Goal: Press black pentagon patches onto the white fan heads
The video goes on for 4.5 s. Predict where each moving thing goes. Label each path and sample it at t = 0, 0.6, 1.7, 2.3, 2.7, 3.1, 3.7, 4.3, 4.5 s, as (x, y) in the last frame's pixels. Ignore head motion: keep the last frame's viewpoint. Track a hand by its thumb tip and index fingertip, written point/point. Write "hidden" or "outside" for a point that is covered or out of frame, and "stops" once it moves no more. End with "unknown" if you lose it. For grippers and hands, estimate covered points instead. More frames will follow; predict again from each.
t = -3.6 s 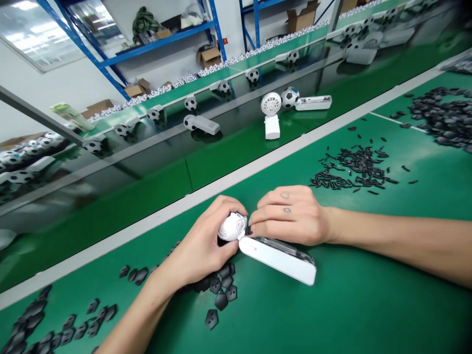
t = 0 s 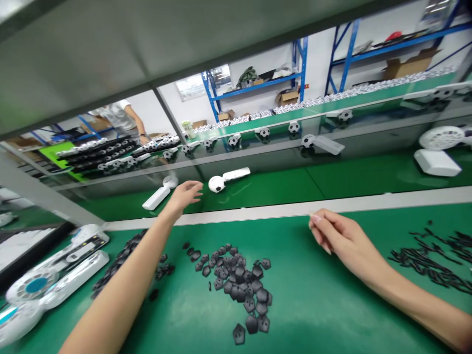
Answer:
white handheld fan: (160, 194) (178, 185) (273, 229) (278, 241) (273, 244) (269, 251) (233, 218) (223, 223) (224, 222)
black pentagon patch: hidden (268, 263) (292, 197) (282, 218) (272, 227) (254, 207) (236, 187) (237, 189) (239, 191)
black pentagon patch: hidden hidden hidden hidden hidden hidden (259, 264) (259, 284) (261, 284)
left hand: (207, 183)/(201, 186) (190, 175)/(180, 182) (272, 200)/(261, 188) (263, 205)/(268, 191) (296, 226)/(266, 202) (286, 234)/(270, 210) (252, 185)/(235, 176) (253, 185)/(238, 178) (253, 187)/(239, 178)
right hand: (308, 212)/(314, 234) (275, 265)/(272, 256) (295, 202)/(292, 204) (277, 216)/(291, 226) (282, 228)/(270, 236) (291, 211)/(283, 217) (263, 272)/(256, 265) (282, 295)/(261, 312) (285, 299)/(268, 313)

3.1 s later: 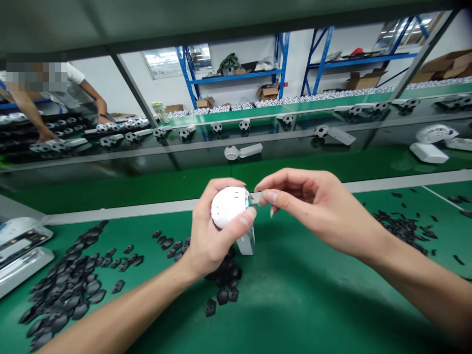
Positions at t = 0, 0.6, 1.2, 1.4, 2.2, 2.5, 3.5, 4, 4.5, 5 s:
white handheld fan: (237, 218) (206, 198) (196, 202) (197, 201) (207, 202) (217, 216) (240, 264) (235, 266) (230, 273) (184, 199)
black pentagon patch: (228, 190) (212, 172) (213, 174) (214, 177) (219, 185) hidden hidden hidden hidden hidden
black pentagon patch: hidden (233, 247) (231, 260) (232, 260) (249, 195) (248, 213) (242, 219) (244, 226) (244, 230) (202, 174)
left hand: (256, 212)/(243, 193) (228, 170)/(211, 162) (228, 171)/(214, 164) (229, 172)/(215, 164) (234, 181)/(221, 174) (227, 173)/(222, 177) (245, 191)/(238, 206) (245, 203)/(244, 209) (247, 207)/(245, 218) (205, 152)/(193, 159)
right hand: (261, 191)/(254, 197) (236, 253)/(229, 248) (251, 266)/(232, 284) (252, 268)/(237, 283) (250, 198)/(247, 203) (257, 209)/(250, 221) (243, 217)/(252, 225) (234, 232)/(250, 233) (232, 236)/(253, 221) (238, 219)/(250, 229)

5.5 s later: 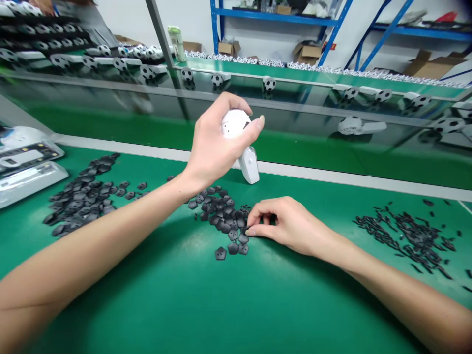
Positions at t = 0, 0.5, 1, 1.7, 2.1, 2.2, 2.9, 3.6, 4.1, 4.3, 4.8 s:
white handheld fan: (243, 146) (241, 145) (244, 148) (275, 149) (273, 148) (270, 149) (242, 135) (240, 131) (244, 119) (246, 119) (257, 143)
black pentagon patch: (246, 231) (254, 232) (278, 188) (286, 165) hidden hidden hidden hidden hidden hidden hidden
black pentagon patch: hidden hidden hidden hidden hidden hidden hidden (244, 223) (257, 225) (264, 205) (282, 161)
left hand: (276, 119)/(250, 119) (256, 93)/(249, 120) (255, 98)/(240, 140) (284, 130)/(286, 142) (306, 159)/(281, 142) (309, 169)/(276, 143) (283, 129)/(253, 121) (269, 129)/(247, 114) (258, 119)/(256, 123) (260, 121)/(258, 125) (253, 128)/(265, 134)
right hand: (247, 231)/(249, 231) (277, 242)/(262, 250) (284, 190)/(283, 201) (286, 166)/(290, 177) (287, 171)/(286, 181) (290, 174)/(282, 180) (255, 206)/(251, 210) (242, 221)/(249, 224) (275, 231)/(261, 235) (272, 202)/(265, 206) (294, 165)/(282, 166)

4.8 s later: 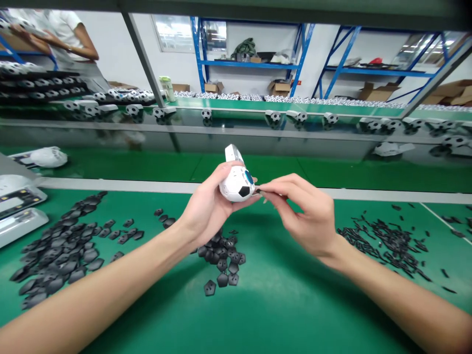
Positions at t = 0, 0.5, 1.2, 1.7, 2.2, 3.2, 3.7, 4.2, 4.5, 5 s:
white handheld fan: (236, 175) (237, 180) (233, 161) (240, 156) (237, 158) (225, 153) (225, 152) (221, 151) (235, 151) (240, 160)
black pentagon patch: (257, 190) (263, 190) (272, 206) (256, 200) (255, 201) (239, 182) (233, 175) (229, 169) hidden hidden
black pentagon patch: hidden hidden hidden hidden hidden hidden (243, 258) (251, 257) (255, 239) (267, 192)
left hand: (231, 163)/(242, 167) (229, 165)/(242, 170) (249, 175)/(248, 174) (245, 180)/(263, 178) (246, 182)/(262, 180) (246, 176)/(242, 172) (249, 176)/(244, 163) (244, 169)/(240, 154) (244, 173)/(233, 140) (269, 214)/(258, 183)
right hand: (269, 192)/(257, 194) (264, 193)/(259, 191) (279, 202)/(277, 219) (253, 197)/(265, 209) (255, 198)/(264, 208) (255, 210)/(255, 218) (246, 264)/(248, 258) (268, 259)/(263, 268) (261, 248)/(260, 259) (263, 189)/(271, 197)

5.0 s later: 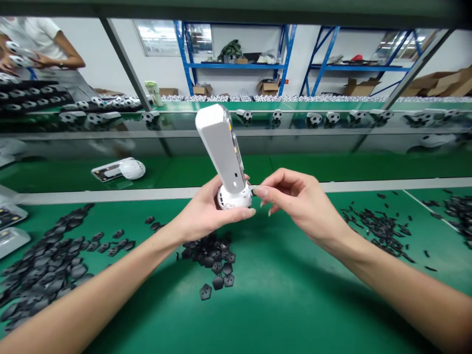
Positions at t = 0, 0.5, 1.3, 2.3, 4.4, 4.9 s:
white handheld fan: (227, 162) (238, 166) (208, 157) (215, 163) (296, 154) (296, 154)
black pentagon patch: (254, 192) (253, 201) hidden (235, 192) hidden hidden
black pentagon patch: hidden hidden hidden (228, 246) hidden (255, 184)
left hand: (258, 213)/(247, 183) (260, 208)/(255, 184) (247, 194)/(239, 190) (252, 208)/(244, 185) unknown
right hand: (249, 190)/(259, 197) (242, 204)/(259, 207) (247, 214)/(244, 223) (237, 243)/(242, 251) (245, 206)/(250, 205) (255, 178)/(255, 180)

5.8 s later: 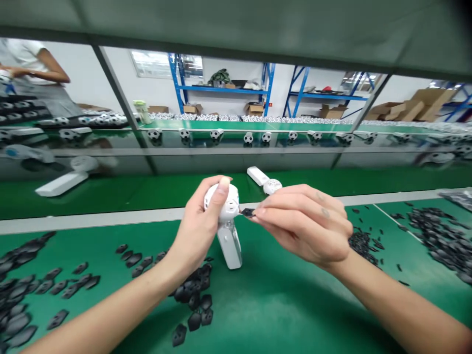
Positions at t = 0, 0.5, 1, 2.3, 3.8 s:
white handheld fan: (226, 223) (228, 225) (223, 228) (200, 200) (197, 209)
black pentagon patch: hidden hidden hidden (209, 275) (220, 228)
left hand: (232, 181)/(230, 184) (243, 198)/(234, 187) (236, 203)/(228, 192) (215, 183)/(202, 173) (196, 182)/(205, 198)
right hand: (255, 213)/(253, 227) (229, 218)/(243, 221) (243, 202)/(241, 210) (215, 280)/(210, 276) (217, 229)/(225, 241)

